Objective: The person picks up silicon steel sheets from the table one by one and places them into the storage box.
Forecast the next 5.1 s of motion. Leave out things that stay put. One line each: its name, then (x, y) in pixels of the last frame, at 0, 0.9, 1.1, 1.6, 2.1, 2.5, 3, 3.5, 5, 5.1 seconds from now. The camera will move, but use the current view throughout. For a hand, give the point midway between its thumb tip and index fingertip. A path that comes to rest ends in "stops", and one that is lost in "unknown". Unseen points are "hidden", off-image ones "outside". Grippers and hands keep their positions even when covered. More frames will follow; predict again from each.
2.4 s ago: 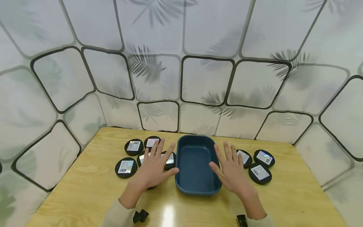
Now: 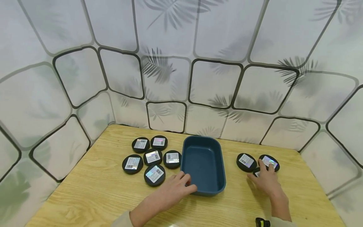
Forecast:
black round disc with label: (262, 175) (263, 176) (263, 176) (262, 176) (263, 175) (259, 171) (247, 167) (228, 167) (200, 174) (200, 174)
right hand: (254, 166) (259, 172) (259, 172) (259, 172) (259, 168) (255, 165) (243, 163) (224, 163) (197, 172) (197, 173)

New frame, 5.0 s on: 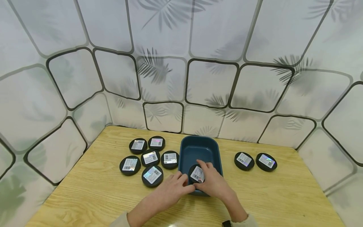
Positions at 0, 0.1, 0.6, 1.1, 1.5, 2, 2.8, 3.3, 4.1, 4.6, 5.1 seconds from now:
right hand: (195, 172) (194, 173) (192, 174) (192, 175) (192, 175) (192, 173) (192, 171) (192, 172) (192, 172) (198, 165) (218, 155)

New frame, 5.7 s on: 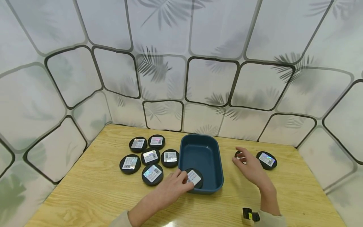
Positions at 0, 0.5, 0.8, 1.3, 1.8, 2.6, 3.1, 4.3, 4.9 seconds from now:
right hand: (233, 153) (240, 154) (241, 155) (241, 155) (241, 155) (241, 155) stops

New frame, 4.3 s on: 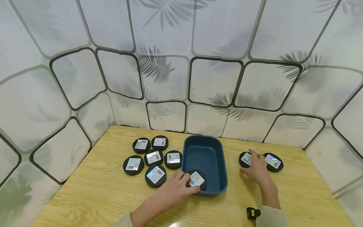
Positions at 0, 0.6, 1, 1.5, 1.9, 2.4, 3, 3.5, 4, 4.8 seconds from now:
black round disc with label: (247, 160) (247, 160) (247, 160) (247, 161) (246, 161) (246, 161) (246, 163) (246, 163) (245, 166) (245, 167)

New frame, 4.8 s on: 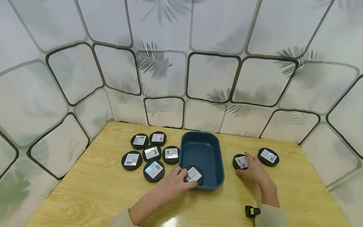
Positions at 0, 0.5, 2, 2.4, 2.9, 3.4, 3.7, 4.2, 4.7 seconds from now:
black round disc with label: (242, 162) (241, 162) (241, 164) (241, 163) (241, 161) (239, 158) (238, 158) (232, 157) (226, 158)
right hand: (240, 162) (240, 162) (239, 163) (239, 162) (239, 159) (237, 157) (235, 156) (230, 156) (223, 156)

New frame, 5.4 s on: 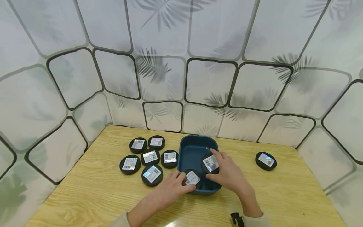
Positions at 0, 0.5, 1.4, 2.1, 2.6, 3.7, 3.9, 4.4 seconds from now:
black round disc with label: (211, 164) (202, 168) (194, 171) (194, 173) (192, 175) stops
right hand: (208, 161) (200, 166) (191, 170) (191, 171) (191, 169) (194, 168) (195, 167) (199, 165)

